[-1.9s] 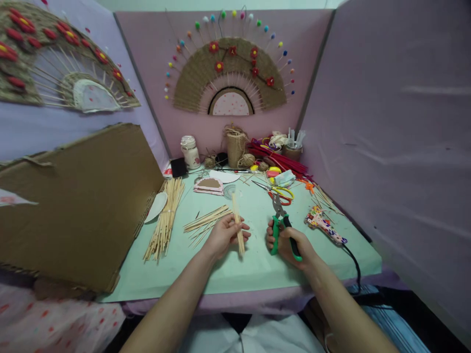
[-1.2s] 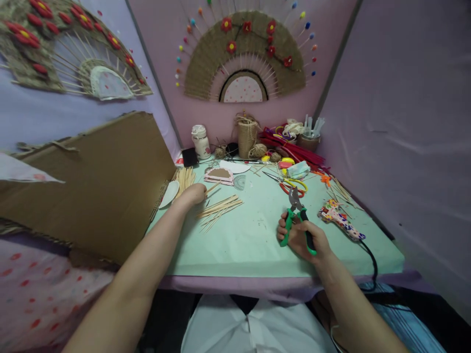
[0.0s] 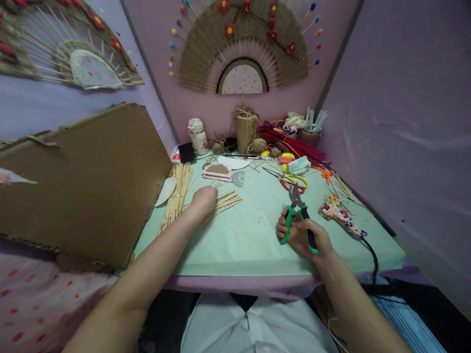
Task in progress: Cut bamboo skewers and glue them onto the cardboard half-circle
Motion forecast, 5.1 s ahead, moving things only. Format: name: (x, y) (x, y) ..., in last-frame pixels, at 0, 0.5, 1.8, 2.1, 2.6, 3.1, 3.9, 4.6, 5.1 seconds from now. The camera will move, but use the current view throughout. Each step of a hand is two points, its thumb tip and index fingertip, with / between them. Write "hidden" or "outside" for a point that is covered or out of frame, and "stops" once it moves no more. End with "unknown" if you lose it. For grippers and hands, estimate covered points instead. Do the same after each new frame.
green and black pruning shears: (297, 208) (298, 210) (298, 210) (298, 208) (283, 177) (275, 180) (274, 185) (300, 212) (298, 215)
few thin bamboo skewers: hidden (221, 206) (252, 204) (255, 207) (261, 211) (260, 214) (261, 205) (263, 204) (266, 206)
left hand: (213, 201)/(214, 201) (212, 200)/(215, 199) (258, 216)/(259, 212) (258, 218)/(260, 218) (260, 221)/(263, 224) (260, 222)/(262, 226) (262, 205)/(271, 208) (267, 204)/(270, 210) (266, 203)/(272, 208)
right hand: (297, 225)/(290, 213) (298, 226)/(289, 212) (298, 225)/(289, 213) (296, 226)/(287, 212) (277, 196)/(274, 185) (269, 199)/(266, 189) (272, 204)/(268, 187) (318, 236)/(301, 210) (315, 241)/(303, 217)

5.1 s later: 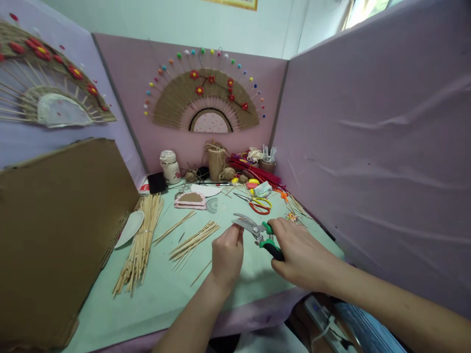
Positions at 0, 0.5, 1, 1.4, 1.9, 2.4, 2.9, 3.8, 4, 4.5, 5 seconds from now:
green and black pruning shears: (264, 235) (262, 235) (265, 235) (270, 232) (266, 245) (261, 246) (260, 243) (256, 213) (258, 215) (257, 218) (253, 221)
few thin bamboo skewers: (238, 230) (241, 230) (242, 228) (238, 226) (178, 206) (180, 213) hidden hidden hidden hidden hidden
thin bamboo skewer: (202, 273) (202, 273) (202, 273) (202, 273) (202, 273) (202, 273) (219, 244) (229, 224) (223, 229) (227, 233) (225, 229)
left hand: (238, 228)/(244, 232) (240, 229)/(245, 236) (243, 227)/(247, 225) (241, 232)/(243, 226) (182, 211)/(182, 213) (179, 214)/(181, 213) (209, 257)/(214, 260) (231, 232)/(233, 229) (231, 234)/(230, 232) (231, 240)/(235, 242) (230, 238)/(231, 239)
right hand: (279, 256)/(268, 237) (275, 254)/(270, 240) (279, 248)/(274, 238) (274, 250)/(274, 242) (267, 262)/(265, 254) (263, 263)/(260, 256) (262, 261)/(260, 253) (247, 227)/(246, 214) (249, 229)/(248, 216) (249, 233)/(248, 220) (249, 242)/(247, 227)

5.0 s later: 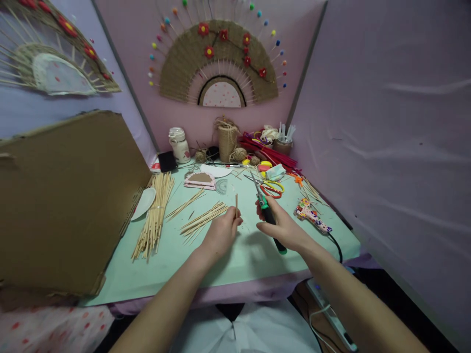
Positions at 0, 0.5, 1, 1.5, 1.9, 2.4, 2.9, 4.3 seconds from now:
green and black pruning shears: (264, 204) (271, 213) (251, 183) (243, 185) (267, 175) (277, 211) (269, 214) (275, 208)
thin bamboo skewer: (236, 211) (236, 211) (231, 210) (225, 203) (231, 199) (243, 205) (242, 206) (239, 209)
left hand: (239, 219)/(240, 220) (240, 220)/(241, 223) (241, 221)/(243, 223) (243, 212)/(243, 215) (242, 208)/(244, 211) (242, 210)/(245, 209) (240, 210)/(242, 210) (244, 216)/(245, 212)
right hand: (259, 224)/(257, 209) (279, 232)/(269, 212) (249, 196)/(245, 189) (242, 196)/(241, 192) (266, 197)/(258, 181) (292, 230)/(285, 217) (282, 232)/(274, 215) (278, 225)/(279, 218)

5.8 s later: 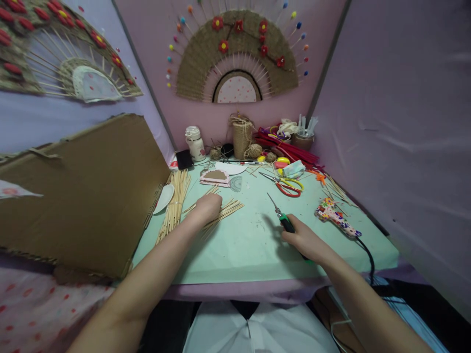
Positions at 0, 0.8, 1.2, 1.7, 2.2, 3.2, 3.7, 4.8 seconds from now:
green and black pruning shears: (284, 220) (283, 218) (283, 218) (282, 218) (282, 220) (290, 201) (276, 206) (299, 195)
pair of bamboo skewers: hidden (249, 197) (248, 204) (248, 205) (249, 205) (251, 208) (253, 209) (243, 199)
left hand: (216, 209)/(218, 211) (255, 201)/(253, 197) (256, 214)/(253, 214) (253, 216)/(253, 217) (253, 216)/(254, 215) (252, 218)/(252, 221) (253, 220)/(258, 217) (250, 210)/(249, 212)
right hand: (283, 234)/(283, 228) (282, 232)/(284, 228) (282, 233)/(283, 227) (282, 233)/(283, 228) (282, 234)/(282, 227) (279, 217)/(280, 206) (264, 220)/(261, 201) (297, 217)/(292, 198)

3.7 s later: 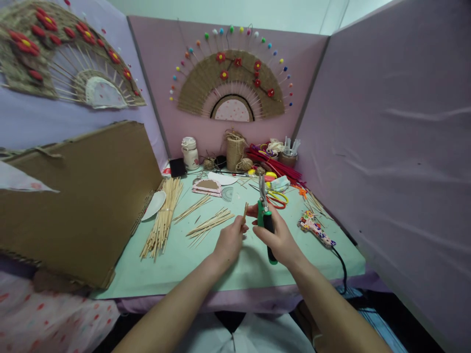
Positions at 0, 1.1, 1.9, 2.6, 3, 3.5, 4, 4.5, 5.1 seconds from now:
green and black pruning shears: (265, 214) (284, 205) (266, 218) (263, 218) (264, 217) (272, 195) (252, 192) (255, 193) (262, 192)
pair of bamboo skewers: (244, 218) (235, 208) (240, 219) (241, 221) (241, 220) (241, 218) (242, 219) (240, 222) (240, 223)
left hand: (243, 228)/(247, 226) (241, 219)/(240, 220) (241, 225)/(242, 227) (240, 226)/(243, 226) (241, 226)/(243, 228) (240, 226)/(242, 229) (241, 229)/(243, 231) (243, 214)/(248, 212) (243, 210)/(248, 211)
right hand: (254, 226)/(252, 210) (283, 225)/(278, 208) (271, 236)/(268, 221) (270, 235)/(270, 223) (271, 234)/(271, 222) (269, 213)/(269, 204) (247, 205)/(246, 199) (248, 202)/(248, 200) (257, 208)/(258, 195)

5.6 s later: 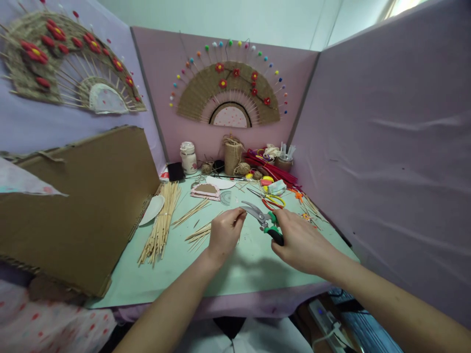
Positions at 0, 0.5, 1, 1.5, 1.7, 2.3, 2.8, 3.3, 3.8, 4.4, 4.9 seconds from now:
green and black pruning shears: (269, 224) (264, 224) (262, 220) (271, 222) (270, 228) (267, 230) stops
pair of bamboo skewers: (241, 221) (240, 221) (240, 219) (234, 215) (196, 194) (200, 198) hidden hidden hidden hidden hidden
pair of bamboo skewers: hidden hidden hidden hidden hidden hidden (221, 217) (229, 216) (239, 215) (235, 220) (234, 215)
left hand: (244, 213)/(248, 215) (243, 214)/(246, 221) (241, 212)/(245, 217) (232, 201)/(234, 199) (205, 183)/(206, 185) (203, 194)/(203, 195) (225, 213)/(222, 211) unknown
right hand: (277, 237)/(276, 228) (271, 238)/(270, 225) (272, 233)/(269, 222) (273, 234)/(275, 229) (269, 239)/(272, 236) (266, 242)/(269, 238) stops

